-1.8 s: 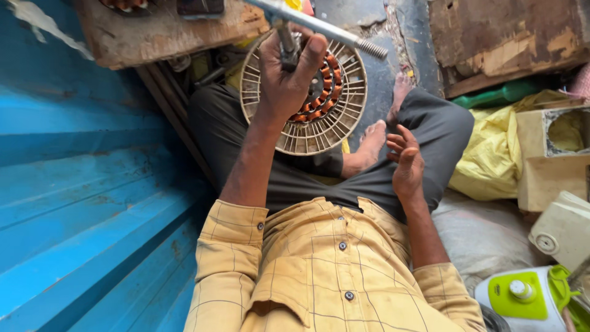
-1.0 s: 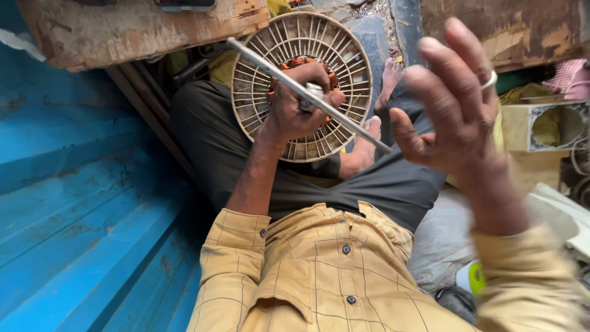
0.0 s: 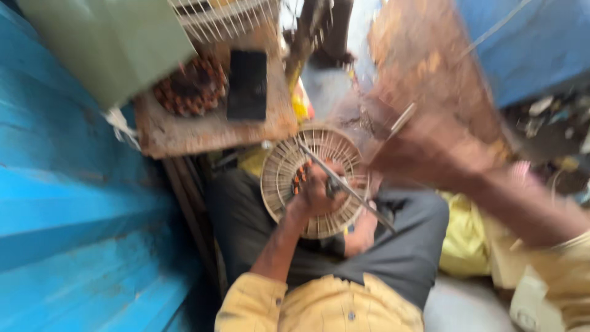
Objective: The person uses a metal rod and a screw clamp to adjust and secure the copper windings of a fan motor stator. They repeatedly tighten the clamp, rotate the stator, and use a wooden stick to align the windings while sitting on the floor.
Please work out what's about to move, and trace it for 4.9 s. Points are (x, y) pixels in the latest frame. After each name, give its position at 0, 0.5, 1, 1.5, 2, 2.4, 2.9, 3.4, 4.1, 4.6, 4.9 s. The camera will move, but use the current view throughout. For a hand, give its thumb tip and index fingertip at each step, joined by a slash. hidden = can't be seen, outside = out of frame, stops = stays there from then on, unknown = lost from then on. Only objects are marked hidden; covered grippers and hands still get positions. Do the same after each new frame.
metal screw clamp puller with T-handle rod: (334, 184) (320, 185) (319, 184) (321, 186) (322, 185) (322, 185) (323, 185) (322, 185) (328, 182) (322, 184) (329, 190)
right hand: (355, 162)/(349, 152) (424, 200)/(424, 166) (344, 215)/(348, 194) (344, 215)/(345, 195) (344, 215)/(344, 196) (344, 216)/(345, 197) (344, 216)/(344, 198) (345, 217)/(347, 196) (343, 215)/(339, 207) (483, 172)/(539, 109) (363, 174)/(322, 170)

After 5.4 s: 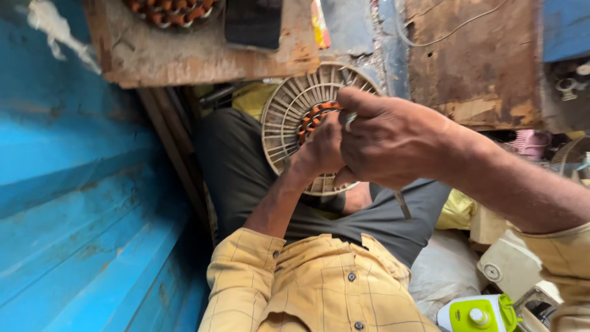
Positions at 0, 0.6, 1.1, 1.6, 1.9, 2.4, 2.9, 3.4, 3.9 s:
metal screw clamp puller with T-handle rod: (373, 152) (356, 144) (363, 149) (357, 145) (364, 146) (348, 152) stops
fan stator with copper windings: (327, 129) (329, 147) (336, 139) (337, 139) (338, 140) (342, 144) (342, 144) (341, 138) (343, 137)
left hand: (364, 148)/(361, 131) (320, 164)/(332, 125) (323, 120)/(320, 114) (297, 123)/(301, 109) (311, 132)/(306, 116) (376, 178)/(376, 145) (361, 178)/(359, 140) (317, 140)/(304, 108) (327, 141)/(314, 114)
right hand: (340, 176)/(381, 156) (355, 176)/(377, 150) (360, 170)/(388, 148) (376, 163)/(372, 134) (419, 157)/(448, 131) (343, 182)/(388, 137) (344, 183)/(390, 131) (329, 180)/(368, 133) (326, 178)/(352, 143)

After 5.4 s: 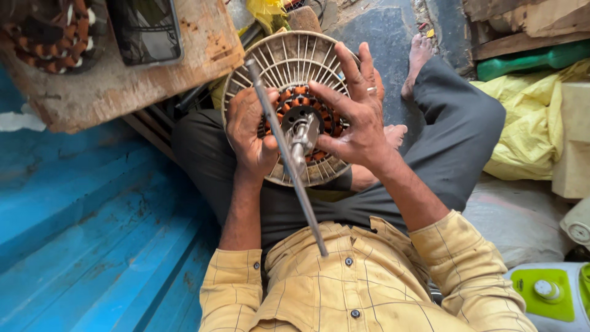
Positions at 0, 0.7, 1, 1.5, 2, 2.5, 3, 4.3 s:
fan stator with copper windings: (301, 123) (301, 116) (301, 114) stops
left hand: (276, 140)/(276, 95) (273, 146)/(272, 102) (271, 150)/(273, 105) (273, 149)/(273, 105) (283, 131)/(289, 99) (295, 115)/(297, 97) (304, 111)/(304, 91) (289, 102)/(289, 90)
right hand: (308, 134)/(308, 88) (313, 139)/(312, 99) (311, 141)/(319, 95) (311, 138)/(316, 102) (310, 144)/(319, 106) (309, 144)/(320, 111) (311, 143)/(322, 108) (331, 130)/(349, 69)

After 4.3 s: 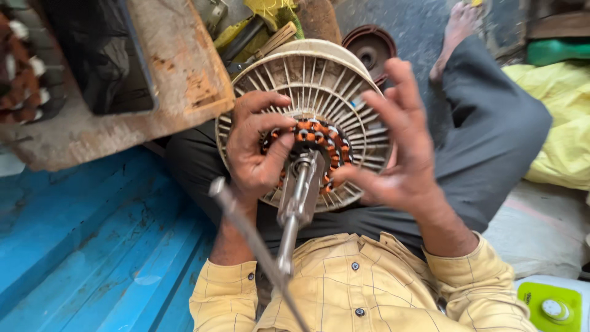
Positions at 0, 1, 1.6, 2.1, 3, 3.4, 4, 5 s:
fan stator with copper windings: (307, 155) (309, 152) (306, 168) stops
white ribbed plastic spool: (304, 127) (304, 127) (304, 127) (326, 97) (307, 106) (312, 106) (317, 126) (307, 118)
left hand: (291, 134)/(290, 123) (287, 169)/(265, 149) (296, 179)/(246, 147) (239, 166)/(236, 147) (310, 189)/(312, 187) (227, 145)/(221, 139) (257, 138)/(252, 139) (256, 136)/(247, 136)
right hand: (337, 173)/(363, 103) (344, 136)/(343, 114) (355, 186)/(401, 158) (399, 151)/(391, 128) (387, 157)/(365, 129) (389, 152)/(368, 124) (398, 160)/(376, 125) (394, 150)/(373, 122)

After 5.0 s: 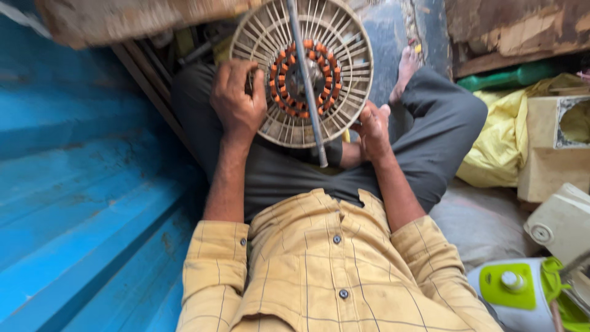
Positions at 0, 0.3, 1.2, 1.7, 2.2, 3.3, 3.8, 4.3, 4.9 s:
white ribbed plastic spool: (301, 73) (300, 71) (306, 71) (302, 68) (308, 65) (313, 67) stops
left hand: (259, 73)/(253, 67) (246, 80)/(233, 63) (223, 104)/(206, 55) (180, 103)/(198, 81) (174, 108)/(195, 79) (190, 95)/(205, 73) (247, 2)/outside (241, 13)/(241, 21) (252, 31)/(242, 1)
right hand: (369, 109)/(349, 98) (360, 107)/(344, 96) (344, 111)/(388, 77) (350, 115)/(349, 101) (363, 110)/(357, 107) (342, 123)/(355, 101) (341, 127)/(347, 115) (339, 126)/(348, 109) (339, 122)/(352, 103)

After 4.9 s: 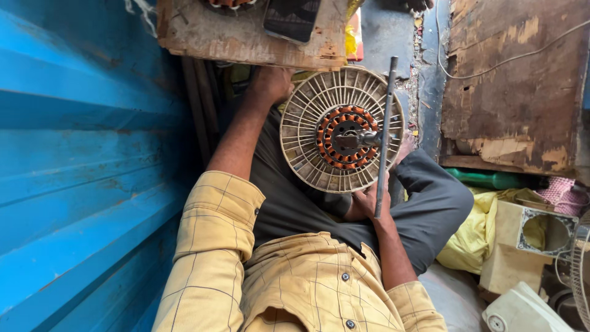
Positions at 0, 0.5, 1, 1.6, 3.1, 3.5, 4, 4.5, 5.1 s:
metal screw clamp puller with T-handle rod: (367, 139) (367, 139) (367, 139) (367, 139) (357, 136) (360, 134) (352, 134) (353, 135) (344, 138)
fan stator with copper windings: (348, 137) (348, 137) (348, 137) (327, 139) (327, 134) (323, 136) (319, 137) (322, 137) (289, 164)
white ribbed plastic spool: (342, 129) (336, 131) (327, 130) (314, 130) (312, 126) (310, 126) (307, 127) (309, 126) (292, 144)
left hand: (298, 83)/(298, 57) (299, 84)/(295, 64) (291, 93)/(283, 76) (295, 83)/(294, 77) (302, 141)/(307, 107) (334, 178)/(329, 112) (329, 181)/(329, 119) (332, 179)/(329, 119) (314, 177)/(320, 138)
right hand: (349, 179)/(363, 165) (350, 180)/(363, 165) (452, 151)/(463, 135) (364, 171)/(380, 170) (340, 183)/(349, 177) (338, 183)/(350, 173) (337, 183)/(346, 176) (342, 182)/(351, 173) (375, 138)/(375, 136)

